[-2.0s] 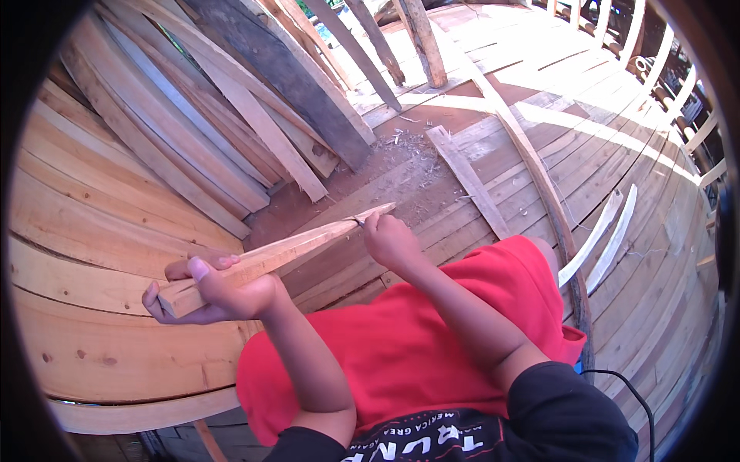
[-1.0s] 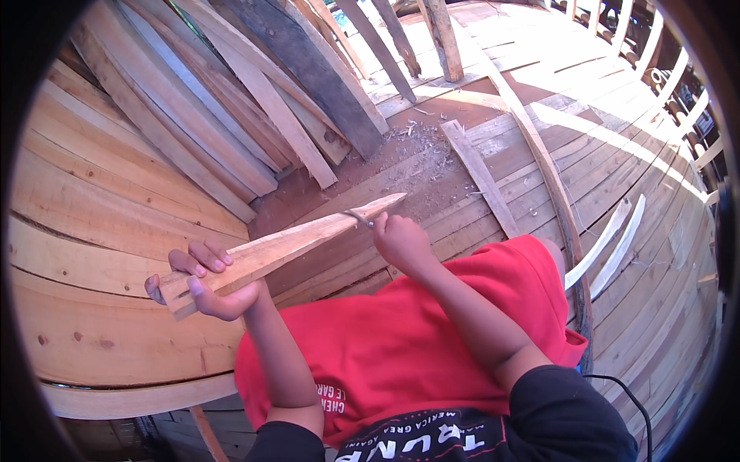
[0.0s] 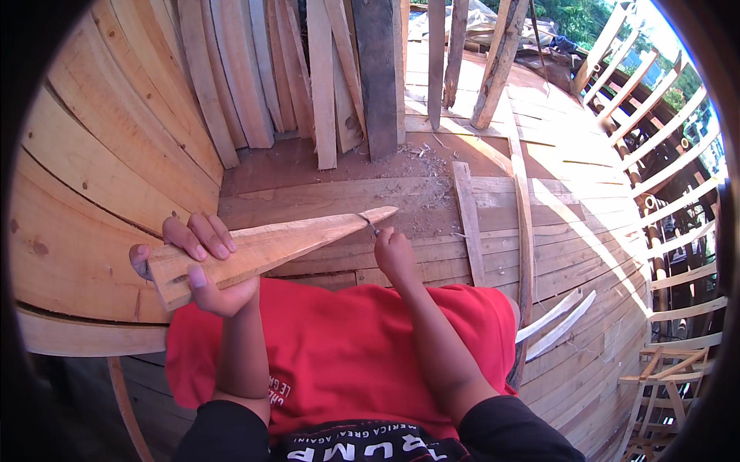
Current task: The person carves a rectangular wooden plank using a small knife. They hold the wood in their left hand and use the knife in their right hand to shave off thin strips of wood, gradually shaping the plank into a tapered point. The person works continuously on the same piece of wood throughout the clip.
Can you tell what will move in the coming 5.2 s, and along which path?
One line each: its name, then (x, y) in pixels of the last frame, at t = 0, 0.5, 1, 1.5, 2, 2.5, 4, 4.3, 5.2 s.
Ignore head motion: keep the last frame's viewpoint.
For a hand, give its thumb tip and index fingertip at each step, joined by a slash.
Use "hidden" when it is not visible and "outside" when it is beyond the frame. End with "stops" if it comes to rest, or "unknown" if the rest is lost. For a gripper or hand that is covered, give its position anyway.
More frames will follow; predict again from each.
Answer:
tapered wooden plank: (273, 244) (262, 248) (251, 247) (253, 239) (262, 236) (265, 231) (258, 224) (261, 232) (270, 246)
small thin-bladed knife: (371, 226) (393, 224) (363, 223) (348, 225) (377, 220) (385, 221) (360, 215) (363, 220) (382, 219)
left hand: (197, 274)/(149, 248) (201, 268)/(145, 248) (191, 270)/(147, 243) (182, 233)/(142, 237) (182, 231)/(143, 235) (179, 223)/(144, 228) (208, 247)/(163, 163) (219, 260)/(195, 180) (236, 273)/(226, 230)
right hand: (385, 227)/(383, 246) (394, 225)/(397, 240) (377, 229)/(382, 241) (372, 224)/(373, 242) (386, 221)/(384, 238) (395, 220)/(391, 237) (377, 216)/(376, 233) (377, 217)/(375, 238) (393, 216)/(389, 236)

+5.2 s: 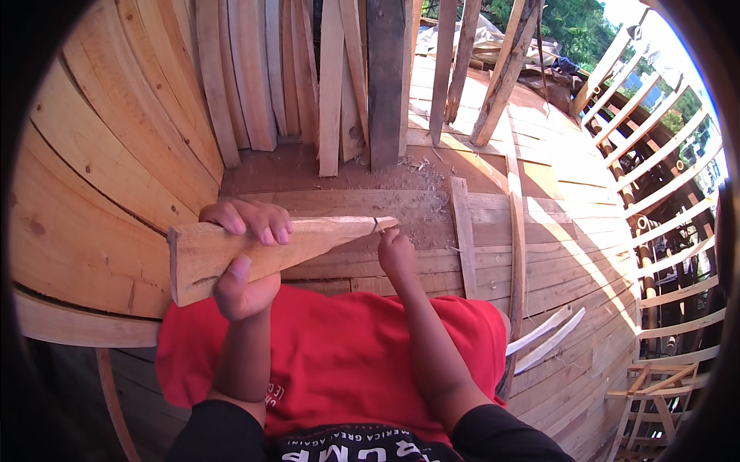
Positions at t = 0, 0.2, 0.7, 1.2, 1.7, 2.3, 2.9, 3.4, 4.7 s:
tapered wooden plank: (280, 245) (272, 245) (275, 243) (275, 223) (289, 239) (265, 219) (266, 226) (267, 225) (270, 244)
small thin-bladed knife: (379, 229) (371, 229) (351, 230) (367, 229) (377, 230) (361, 225) (349, 227) (340, 220) (364, 223)
left hand: (246, 269)/(237, 227) (243, 271)/(233, 229) (209, 285)/(232, 249) (211, 249)/(238, 188) (276, 217)/(232, 223) (234, 192)/(210, 210) (243, 200)/(214, 216) (244, 200)/(214, 214) (264, 217)/(231, 229)
right hand: (391, 226)/(385, 246) (384, 227)/(383, 247) (373, 224)/(373, 244) (387, 227)/(384, 247) (386, 229)/(381, 249) (362, 228)/(367, 250) (358, 228)/(361, 249) (354, 231)/(357, 250) (380, 226)/(376, 246)

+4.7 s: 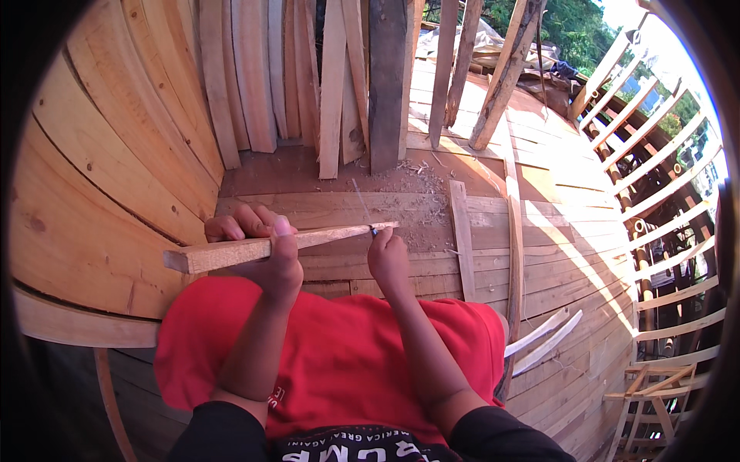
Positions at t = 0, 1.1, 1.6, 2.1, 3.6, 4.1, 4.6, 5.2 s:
small thin-bladed knife: (371, 225) (380, 231) (372, 233) (362, 236) (391, 233) (386, 226) (376, 231) (352, 228)
left hand: (277, 216)/(243, 227) (269, 209)/(235, 222) (274, 218)/(240, 227) (275, 239)/(237, 225) (266, 208)/(239, 224) (270, 207)/(236, 222) (257, 203)/(234, 222) (263, 206)/(231, 221)

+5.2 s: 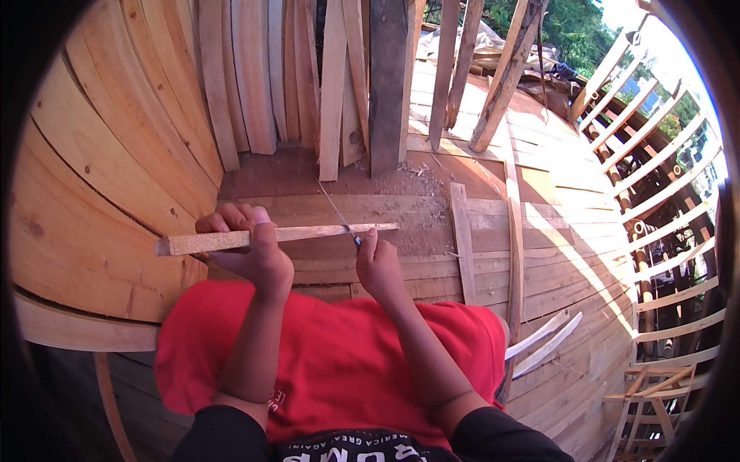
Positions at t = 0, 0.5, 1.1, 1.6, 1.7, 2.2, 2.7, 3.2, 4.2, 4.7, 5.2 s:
tapered wooden plank: (279, 236) (283, 241) (280, 230) (275, 234) (280, 239) (294, 243) (287, 238) (279, 235) (287, 232) (276, 226) (264, 226)
small thin-bladed knife: (350, 231) (371, 230) (377, 231) (360, 238) (360, 230) (391, 234) (387, 233) (375, 234) (388, 233) (377, 228) (380, 214)
left hand: (260, 211)/(229, 226) (270, 217)/(234, 231) (254, 204)/(225, 223) (255, 212)/(224, 227) (264, 215)/(231, 229) (275, 216)/(239, 229) (270, 217)/(236, 230) (261, 208)/(227, 225) (260, 207)/(232, 226) (248, 202)/(229, 222) (245, 202)/(218, 220)
right hand: (377, 232)/(370, 255) (381, 230)/(374, 251) (386, 232)/(385, 249) (377, 233)/(374, 253) (382, 233)/(377, 252) (396, 232)/(390, 249) (396, 231)/(393, 249) (390, 233)/(387, 251) (391, 229)/(386, 250) (381, 235)/(386, 247) (382, 227)/(380, 244)

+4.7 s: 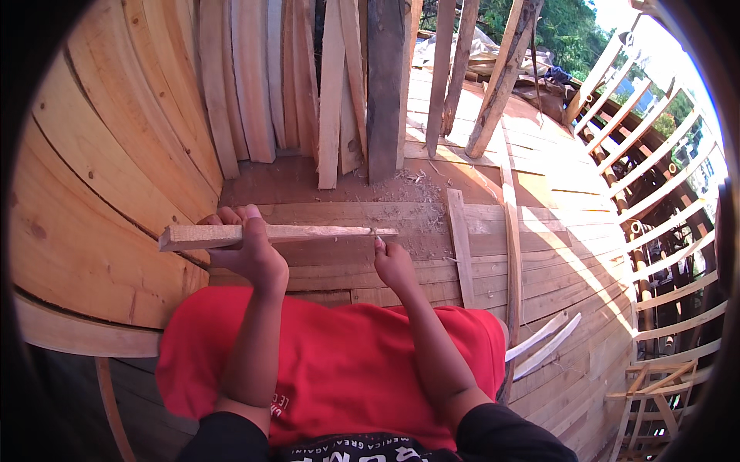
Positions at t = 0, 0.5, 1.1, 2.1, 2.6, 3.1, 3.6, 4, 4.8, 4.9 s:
tapered wooden plank: (277, 233) (266, 234) (289, 235) (338, 260) (320, 245) (311, 245) (319, 245) (318, 248) (317, 251) (307, 248)
small thin-bladed knife: (375, 234) (377, 220) (381, 234) (387, 242) (384, 239) (363, 231) (363, 233) (357, 231) (381, 237) (373, 241)
left hand: (250, 210)/(231, 230) (246, 210)/(220, 228) (266, 210)/(237, 229) (302, 241)/(265, 254) (263, 221)/(246, 243) (256, 224)/(240, 244) (265, 223)/(250, 239) (262, 226)/(249, 246) (275, 230)/(251, 249) (263, 226)/(239, 247)
right hand: (379, 241)/(383, 253) (379, 233)/(378, 250) (385, 239)/(389, 256) (404, 244)/(392, 258) (400, 238)/(390, 256) (386, 233)/(374, 253) (387, 240)/(373, 258) (384, 238)/(372, 257) (397, 240)/(388, 256) (391, 238)/(382, 256)

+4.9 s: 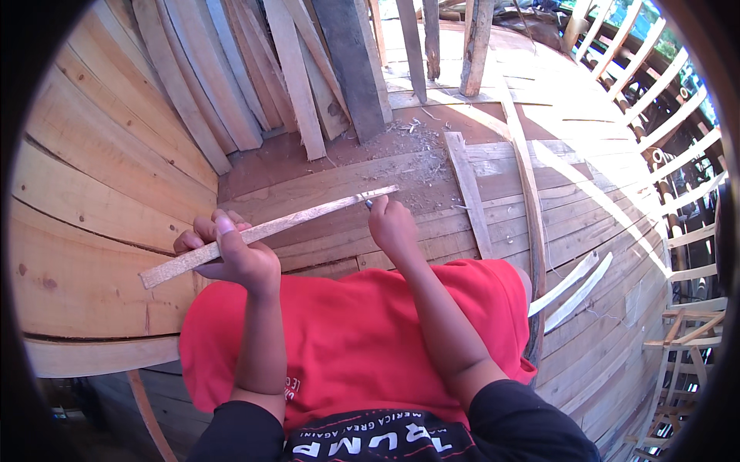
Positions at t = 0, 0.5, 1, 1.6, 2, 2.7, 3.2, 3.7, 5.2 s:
tapered wooden plank: (271, 228) (262, 232) (261, 235) (246, 241) (244, 242) (242, 243) (256, 242) (245, 238) (239, 238)
small thin-bladed knife: (367, 202) (359, 197) (383, 196) (375, 194) (377, 195) (377, 193) (392, 190) (384, 198) (374, 186)
left hand: (220, 217)/(206, 242) (226, 219)/(204, 238) (236, 215)/(211, 235) (238, 217)/(209, 237) (241, 213)/(213, 235) (240, 217)/(213, 239) (254, 214)/(221, 233) (242, 213)/(214, 234) (235, 213)/(210, 238)
right hand: (384, 195)/(380, 216) (380, 197)/(378, 220) (396, 195)/(397, 214) (392, 194)/(390, 218) (389, 194)/(389, 215) (390, 191)/(389, 214) (406, 189)/(404, 209) (395, 190)/(397, 216) (375, 193)/(382, 212)

